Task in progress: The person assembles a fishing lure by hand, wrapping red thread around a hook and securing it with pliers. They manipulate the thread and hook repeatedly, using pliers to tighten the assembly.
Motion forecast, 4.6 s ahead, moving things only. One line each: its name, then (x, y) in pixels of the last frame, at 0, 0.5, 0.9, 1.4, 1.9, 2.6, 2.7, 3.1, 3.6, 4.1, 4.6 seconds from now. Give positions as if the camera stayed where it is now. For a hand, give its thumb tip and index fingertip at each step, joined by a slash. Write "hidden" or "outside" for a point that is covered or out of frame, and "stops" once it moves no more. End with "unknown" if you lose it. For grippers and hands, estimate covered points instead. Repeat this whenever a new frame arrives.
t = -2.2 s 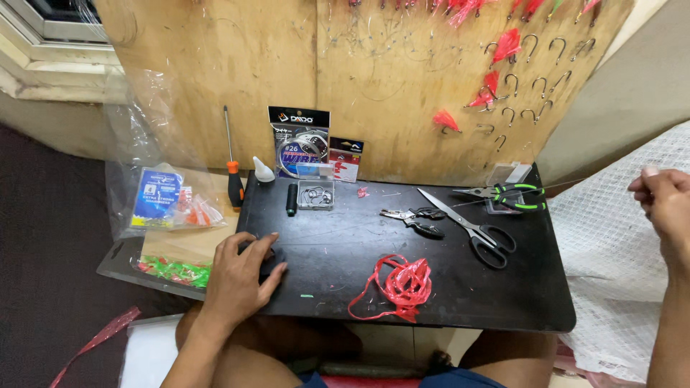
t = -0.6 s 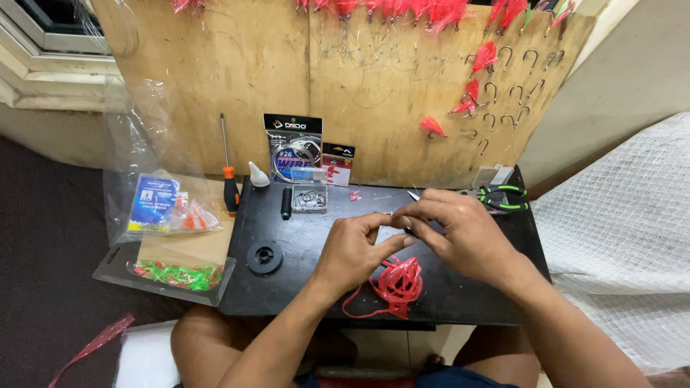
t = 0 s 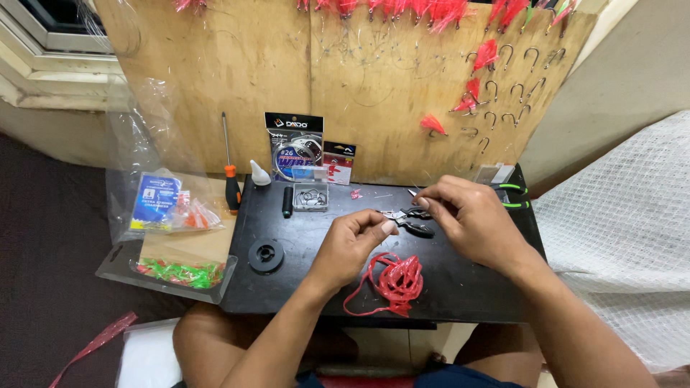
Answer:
thin clear fishing line: (404, 213) (401, 215) (406, 223) (403, 217) (407, 217) (401, 211) (400, 212) (380, 223) (377, 229) (376, 208) (376, 205)
left hand: (395, 222)/(399, 226) (374, 227)/(380, 238) (375, 236)/(377, 242) (362, 224)/(367, 224) (373, 231)/(381, 230) (359, 225)/(364, 222) (360, 226)/(365, 224) (380, 231)/(379, 231) (370, 233)/(373, 231) (323, 219)/(324, 219) (310, 211)/(310, 211)
right hand: (422, 201)/(415, 202) (434, 203)/(429, 203) (439, 202)/(439, 203) (446, 201)/(438, 210) (454, 189)/(445, 197) (446, 195)/(437, 201) (435, 201)/(430, 203) (386, 234)/(373, 215) (381, 233)/(380, 231) (430, 199)/(430, 197) (447, 196)/(446, 195)

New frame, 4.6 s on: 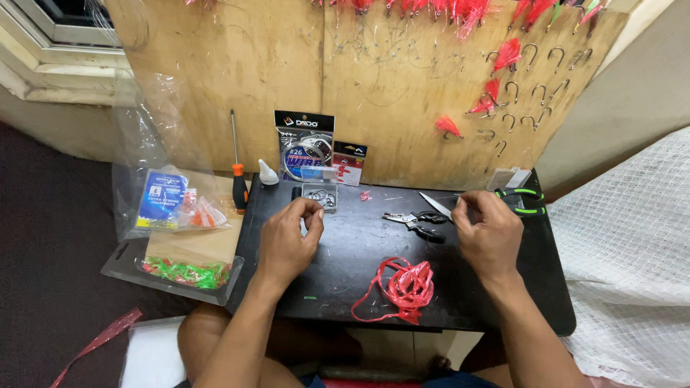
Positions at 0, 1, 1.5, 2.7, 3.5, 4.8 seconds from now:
thin clear fishing line: (388, 207) (378, 226) (376, 227) (385, 234) (387, 235) (387, 240)
left hand: (319, 212)/(319, 212) (379, 227)/(378, 218) (375, 226)/(376, 222) (382, 238)/(384, 236) (378, 222)/(380, 223) (387, 243)/(383, 243)
right hand: (462, 200)/(460, 199) (380, 230)/(378, 231) (379, 231)/(375, 228) (389, 236)/(390, 238) (394, 255)/(396, 258) (393, 246)/(394, 251)

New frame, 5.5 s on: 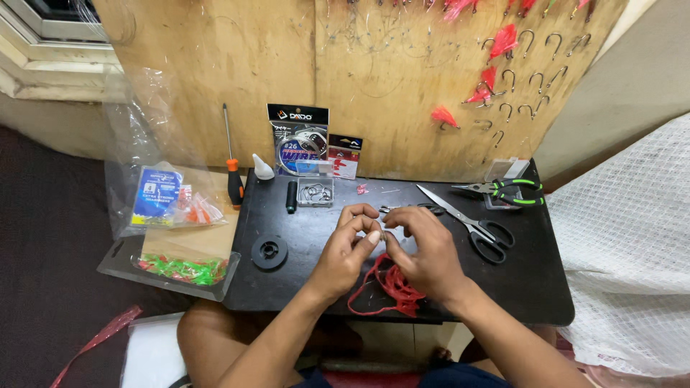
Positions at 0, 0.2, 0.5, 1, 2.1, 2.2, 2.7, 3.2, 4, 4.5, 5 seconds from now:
thin clear fishing line: (382, 231) (381, 231) (382, 235) (397, 231) (395, 218) (375, 224) (381, 219) (382, 228) (390, 228) (386, 236) (385, 235)
left hand: (376, 234)/(379, 239) (375, 231)/(378, 235) (376, 230)/(378, 234) (387, 243)/(389, 249) (371, 231)/(376, 231) (361, 224)/(365, 224) (379, 217)/(379, 214) (365, 215)/(369, 219) (386, 229)/(386, 232) (387, 233)/(385, 239) (388, 236)/(384, 240)
right hand: (384, 233)/(384, 226) (388, 232)/(384, 231) (385, 241)/(388, 239) (426, 214)/(423, 215) (439, 202)/(430, 205) (426, 204)/(405, 188) (379, 231)/(374, 223) (381, 250)/(384, 251) (424, 214)/(419, 193) (392, 243)/(384, 236) (388, 237)/(385, 233)

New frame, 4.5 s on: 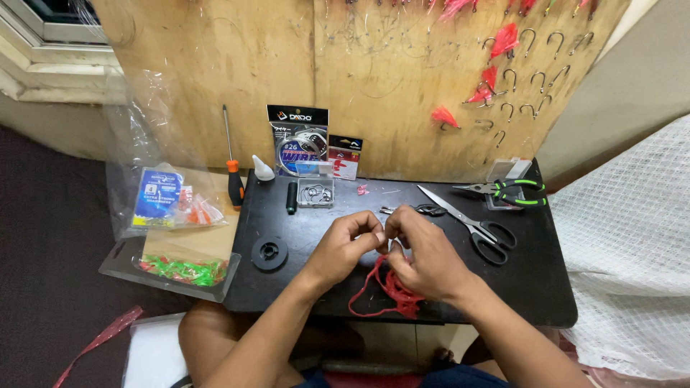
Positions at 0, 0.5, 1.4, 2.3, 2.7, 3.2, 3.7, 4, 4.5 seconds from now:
right hand: (392, 245)/(384, 237) (387, 239)/(384, 235) (394, 231)/(390, 233) (399, 232)/(394, 221) (398, 244)/(388, 244) (396, 236)/(394, 232) (391, 239)/(387, 236) (392, 241)/(386, 234) (391, 237)/(389, 239)

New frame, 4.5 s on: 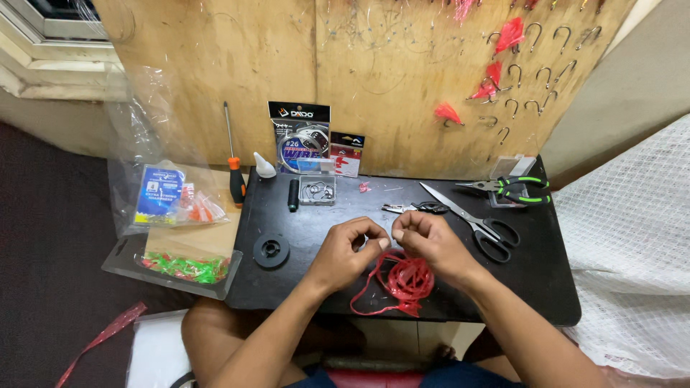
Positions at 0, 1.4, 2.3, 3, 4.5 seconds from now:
thin clear fishing line: (391, 238) (386, 231) (382, 229) (392, 220) (386, 217)
left hand: (386, 242)/(389, 241) (383, 226)/(377, 235) (378, 229)/(378, 235) (388, 225)/(385, 223) (383, 217)/(382, 221)
right hand: (393, 234)/(391, 237) (392, 238)/(389, 240) (390, 240)/(381, 239) (394, 221)/(397, 220) (390, 219)/(390, 207)

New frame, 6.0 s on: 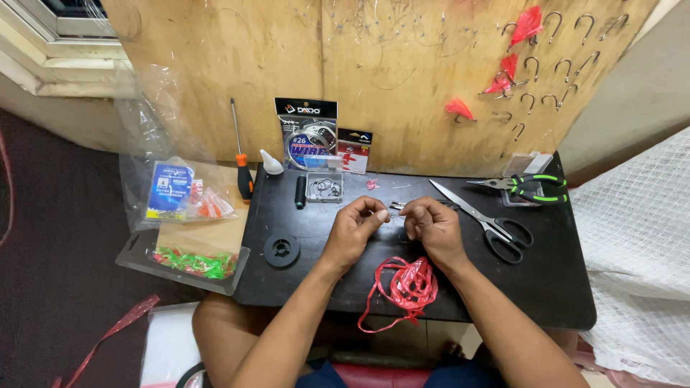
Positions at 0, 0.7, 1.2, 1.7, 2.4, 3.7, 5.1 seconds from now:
thin clear fishing line: (396, 216) (398, 214) (401, 218) (399, 219) (398, 210) (368, 201) (408, 207)
left hand: (386, 212)/(388, 211) (386, 217)/(385, 217) (390, 222)/(393, 218) (386, 219)/(389, 216) (371, 212)/(372, 209) (311, 187)/(310, 212) (382, 216)/(363, 229)
right hand: (416, 204)/(402, 210) (417, 207)/(400, 194) (412, 209)/(403, 204) (414, 209)/(408, 201) (429, 200)/(426, 185) (423, 207)/(432, 221) (437, 192)/(447, 210)

